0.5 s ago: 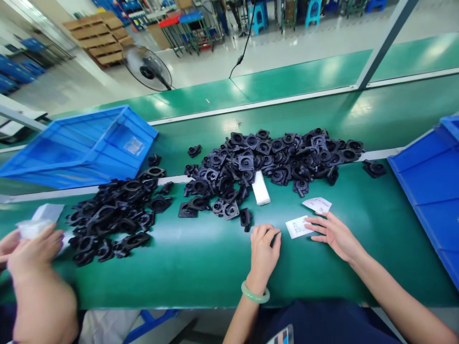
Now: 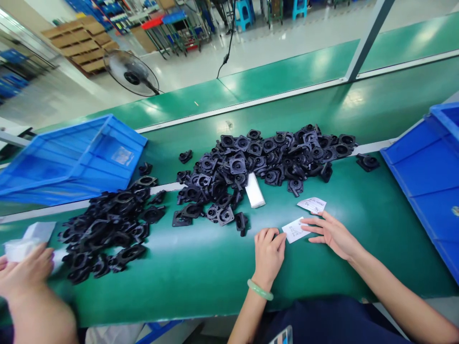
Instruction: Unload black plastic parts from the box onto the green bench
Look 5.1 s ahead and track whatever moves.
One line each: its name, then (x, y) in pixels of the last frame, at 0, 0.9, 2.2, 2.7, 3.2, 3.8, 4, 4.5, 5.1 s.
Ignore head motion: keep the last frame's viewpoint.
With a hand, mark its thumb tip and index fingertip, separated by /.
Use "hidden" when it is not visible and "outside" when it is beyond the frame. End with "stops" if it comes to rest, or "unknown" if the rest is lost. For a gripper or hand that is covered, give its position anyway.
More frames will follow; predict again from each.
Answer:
white handwritten paper label: (295, 229) (276, 222) (293, 241) (290, 238) (287, 237) (286, 236) (286, 236) (286, 233) (292, 239)
creased white handwritten paper label: (313, 204) (358, 204) (313, 223) (302, 232) (292, 239) (288, 237) (288, 237) (294, 215) (305, 201)
left hand: (282, 239)/(287, 237) (273, 231)/(275, 232) (290, 246)/(291, 241) (289, 249)/(290, 245) (286, 258)/(284, 247) (280, 243)/(281, 242) (280, 244)/(281, 241) (286, 249)/(289, 242) (276, 255)/(270, 242)
right hand: (314, 218)/(315, 217) (361, 208)/(350, 208) (318, 224)/(313, 229) (301, 233)/(305, 244) (291, 235)/(302, 246) (287, 231)/(299, 239) (286, 229)/(298, 238) (291, 222)/(294, 222) (294, 228)/(299, 206)

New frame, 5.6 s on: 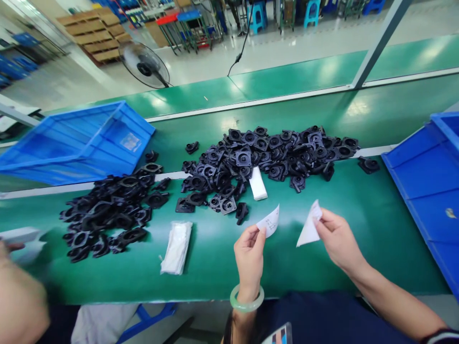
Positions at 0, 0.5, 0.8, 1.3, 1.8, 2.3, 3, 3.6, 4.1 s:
white handwritten paper label: (269, 223) (276, 222) (276, 223) (274, 223) (275, 224) (275, 234) (268, 232) (270, 237) (250, 230)
creased white handwritten paper label: (311, 226) (288, 226) (288, 225) (285, 224) (284, 223) (281, 225) (271, 228) (273, 233) (252, 227)
left hand: (265, 229)/(264, 225) (274, 234)/(270, 228) (273, 235)/(270, 229) (271, 236)/(270, 229) (272, 237)/(271, 230) (277, 250)/(270, 228) (260, 243)/(260, 229) (267, 245)/(272, 249) (256, 250)/(255, 230)
right hand: (307, 218)/(308, 224) (287, 224)/(289, 231) (287, 223)/(295, 233) (284, 221)/(293, 231) (282, 221)/(292, 231) (276, 225)/(290, 233) (273, 226)/(284, 216) (275, 223)/(279, 229) (269, 255)/(253, 243)

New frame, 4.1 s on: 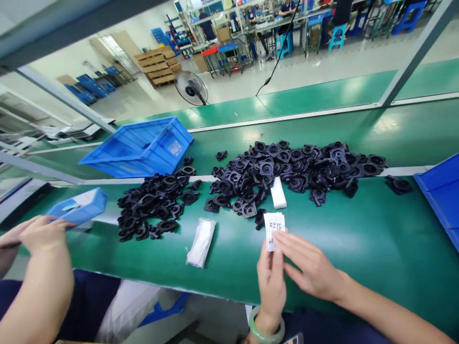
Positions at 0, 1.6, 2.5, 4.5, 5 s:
white handwritten paper label: (274, 232) (263, 242) stops
creased white handwritten paper label: (275, 230) (268, 243) stops
left hand: (278, 252)/(277, 234) (251, 249)/(251, 234) (307, 282)/(313, 282) unknown
right hand: (291, 259)/(277, 244) (297, 229)/(290, 223) (313, 280)/(305, 287) outside outside

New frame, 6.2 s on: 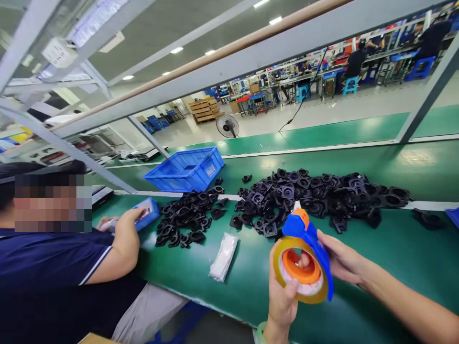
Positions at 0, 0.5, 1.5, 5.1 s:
blue and orange tape dispenser: (303, 258) (331, 277) (328, 294) hidden
left hand: (293, 282)/(280, 246) (287, 249)/(299, 264) (300, 273)/(299, 282) unknown
right hand: (316, 231)/(306, 251) (357, 291)/(327, 271) (362, 331)/(322, 270) outside

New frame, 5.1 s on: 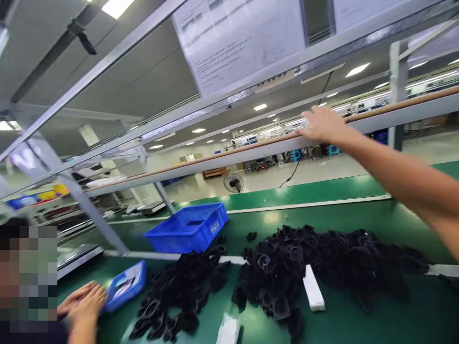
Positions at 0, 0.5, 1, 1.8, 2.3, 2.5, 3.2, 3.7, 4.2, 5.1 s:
small green cutter: hidden hidden (204, 270) (212, 278) (212, 278) (212, 278) (212, 278) (212, 278) hidden hidden

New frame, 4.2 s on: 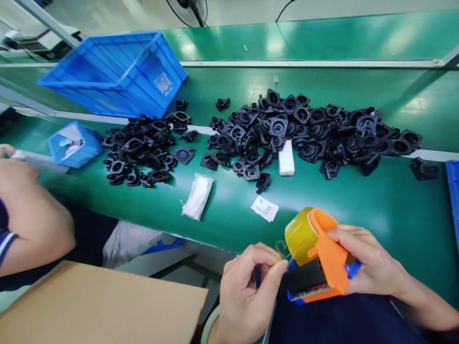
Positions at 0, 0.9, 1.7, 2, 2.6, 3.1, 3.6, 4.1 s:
blue and orange tape dispenser: (318, 255) (320, 251) (316, 242) (316, 249) (316, 259) (312, 257) (313, 256) (315, 259)
left hand: (280, 262)/(279, 273) (275, 259)/(274, 272) (285, 248)/(281, 259) (270, 256)/(271, 271) (271, 244)/(269, 256) (271, 228)/(264, 232) (279, 234)/(279, 244) (274, 238)/(279, 252)
right hand: (320, 283)/(321, 244) (329, 285)/(322, 235) (326, 276)/(323, 231) (328, 285)/(318, 236) (324, 274)/(314, 251) (311, 266)/(312, 250) (313, 270)/(309, 249) (316, 275)/(309, 246)

